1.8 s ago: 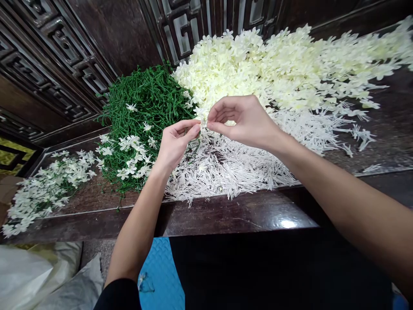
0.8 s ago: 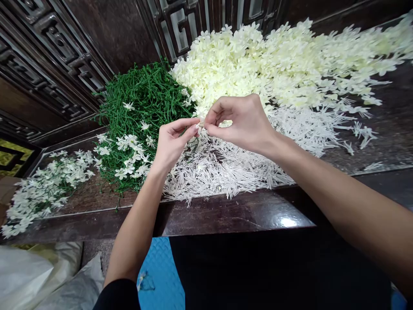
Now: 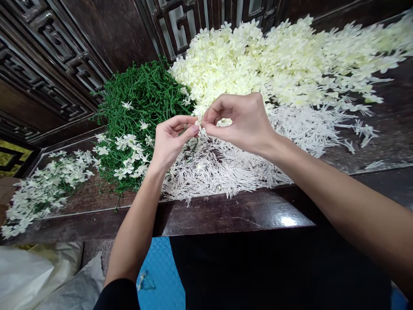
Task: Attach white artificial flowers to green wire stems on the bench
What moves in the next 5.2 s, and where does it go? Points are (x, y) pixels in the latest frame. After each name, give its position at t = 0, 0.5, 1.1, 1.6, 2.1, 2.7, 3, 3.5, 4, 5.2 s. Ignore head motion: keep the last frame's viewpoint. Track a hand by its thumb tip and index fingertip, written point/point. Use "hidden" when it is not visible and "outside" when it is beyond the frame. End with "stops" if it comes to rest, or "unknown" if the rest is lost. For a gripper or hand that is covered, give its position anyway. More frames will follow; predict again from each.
green wire stem with white flower: (192, 141) (193, 144) (190, 140) (189, 141) (190, 140) (193, 138) (195, 137) (201, 129) (204, 131) (198, 134)
white artificial flower: (198, 124) (200, 124) (202, 123) (207, 121) (200, 125) (206, 125) (206, 124) (208, 118) (208, 118) (208, 113)
left hand: (206, 128)/(200, 123) (206, 128)/(201, 123) (211, 134)/(200, 127) (202, 129)/(196, 117) (199, 128)/(196, 117) (204, 134)/(202, 129) (206, 136)/(201, 133) (206, 134)/(206, 133) (203, 128)/(203, 132) (193, 120)/(196, 116)
right hand: (200, 127)/(202, 127) (198, 126)/(206, 128) (195, 137)/(201, 134) (202, 127)/(210, 129) (193, 137)/(204, 136) (198, 131)/(206, 130) (198, 129)/(205, 128) (199, 124)/(206, 124) (200, 122)/(206, 124) (201, 116)/(208, 117)

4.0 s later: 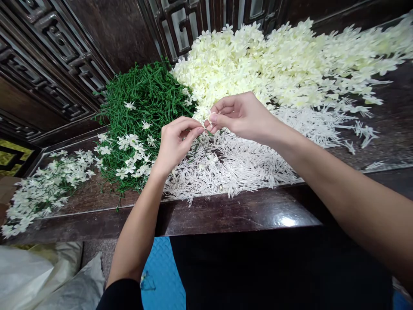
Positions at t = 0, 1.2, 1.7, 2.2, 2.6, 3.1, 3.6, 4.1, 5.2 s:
green wire stem with white flower: (206, 131) (200, 134) (202, 133) (203, 137) (201, 135) (201, 135) (202, 135) (202, 137) (193, 131)
white artificial flower: (210, 118) (211, 113) (208, 114) (203, 116) (201, 115) (201, 117) (202, 117) (204, 122) (207, 122)
left hand: (206, 128)/(206, 132) (195, 120)/(199, 116) (200, 124)/(205, 120) (202, 123)/(203, 126) (196, 122)/(199, 126) (198, 123)/(199, 127) (198, 122)/(200, 128) (200, 123)/(201, 130) (178, 113)/(177, 102)
right hand: (202, 122)/(209, 124) (204, 115)/(211, 117) (206, 119)/(208, 120) (205, 123)/(204, 127) (200, 120)/(203, 127) (198, 124)/(203, 127) (202, 126)/(204, 129) (203, 126)/(205, 132) (200, 131)/(202, 125)

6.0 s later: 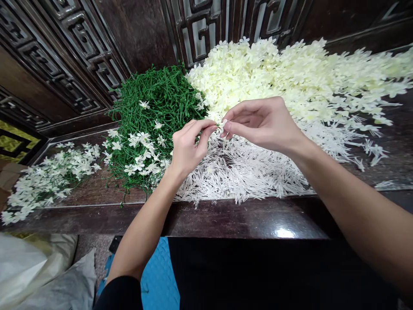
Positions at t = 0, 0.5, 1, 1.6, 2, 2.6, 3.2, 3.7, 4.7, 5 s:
green wire stem with white flower: (212, 132) (216, 135) (173, 116) (51, 135) hidden hidden hidden hidden hidden hidden
white artificial flower: (221, 125) (222, 130) (171, 96) (46, 121) hidden hidden hidden hidden hidden hidden
green wire stem: hidden hidden hidden hidden hidden hidden hidden (188, 121) (193, 134) (198, 139)
left hand: (213, 127)/(218, 127) (217, 130)/(219, 134) (170, 104)/(175, 108) (54, 122)/(44, 135) (164, 151)/(182, 144) (145, 121)/(140, 102) (188, 130)/(194, 128) (189, 122)/(195, 121) (199, 124)/(202, 124) (207, 131)/(207, 127)
right hand: (222, 131)/(221, 128) (220, 133)/(222, 137) (222, 119)/(223, 123) (218, 142)/(215, 147) (225, 138)/(223, 146) (217, 150)/(208, 151) (220, 128)/(213, 125) (240, 109)/(231, 103) (251, 134)/(252, 133) (243, 133)/(247, 135)

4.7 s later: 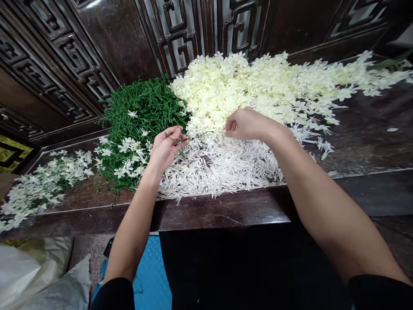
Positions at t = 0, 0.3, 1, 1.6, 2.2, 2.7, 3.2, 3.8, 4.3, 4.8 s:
green wire stem: (175, 139) (179, 144) (188, 143) (192, 145) (192, 146) (190, 147) (186, 146) stops
white artificial flower: hidden (218, 132) (200, 137) (198, 134) (199, 137) (194, 135) stops
left hand: (180, 130)/(182, 130) (187, 136)/(186, 132) (205, 141)/(196, 136) (195, 137)/(199, 135) (200, 140)/(197, 138) (196, 136)/(193, 134) (190, 131)/(190, 130) (195, 136)/(194, 131) stops
right hand: (227, 137)/(228, 136) (220, 136)/(223, 138) (197, 144)/(204, 144) (212, 147)/(221, 144) (217, 130)/(216, 132) (203, 139)/(205, 138) (192, 138)/(197, 132) (194, 138)/(194, 137) stops

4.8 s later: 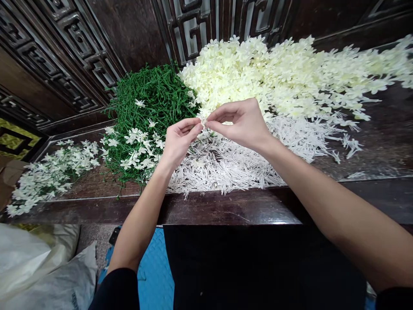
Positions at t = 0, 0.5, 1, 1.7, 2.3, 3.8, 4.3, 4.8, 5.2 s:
green wire stem: (194, 140) (195, 141) (194, 141) (194, 141) (192, 138) (206, 135) stops
left hand: (203, 125)/(203, 122) (206, 128)/(204, 122) (204, 126)/(203, 122) (207, 129)/(203, 123) (211, 131)/(201, 124) (205, 129)/(207, 136) (204, 131)/(208, 132) (203, 131)/(206, 135) (202, 131)/(204, 134)
right hand: (203, 127)/(205, 128) (203, 127)/(205, 128) (204, 127)/(203, 133) (206, 129)/(204, 127) (197, 137)/(199, 131) (206, 135)/(208, 134) stops

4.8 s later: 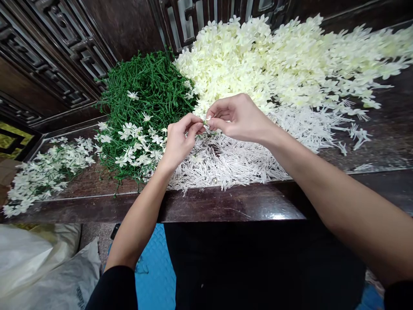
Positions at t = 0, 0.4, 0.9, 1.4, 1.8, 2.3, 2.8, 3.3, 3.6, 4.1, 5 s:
green wire stem: (206, 129) (203, 128) (203, 127) (201, 124) (201, 124) (199, 116) (179, 118) (178, 116) (179, 122) (189, 124) (185, 126)
white artificial flower: (207, 119) (205, 120) (204, 117) (201, 117) (201, 118) (202, 106) (175, 99) (176, 103) (176, 107) hidden hidden
cream artificial flower: hidden hidden hidden hidden hidden hidden hidden (238, 97) (222, 108) (209, 120) (206, 125)
left hand: (201, 125)/(204, 129) (200, 124)/(202, 128) (200, 122)/(201, 125) (204, 120)/(199, 126) (207, 122)/(201, 128) (203, 112)/(199, 118) (184, 109)/(180, 109) (194, 117)/(179, 113) (204, 121)/(181, 115) (210, 123)/(194, 122) (212, 130)/(203, 124)
right hand: (205, 127)/(207, 127) (204, 126)/(206, 127) (205, 123)/(204, 125) (200, 125)/(201, 127) (203, 123)/(201, 128) (206, 106)/(210, 108) (239, 113)/(231, 108) (241, 102)/(235, 100) (228, 106)/(224, 109) (213, 126)/(213, 122) (220, 144)/(216, 144)

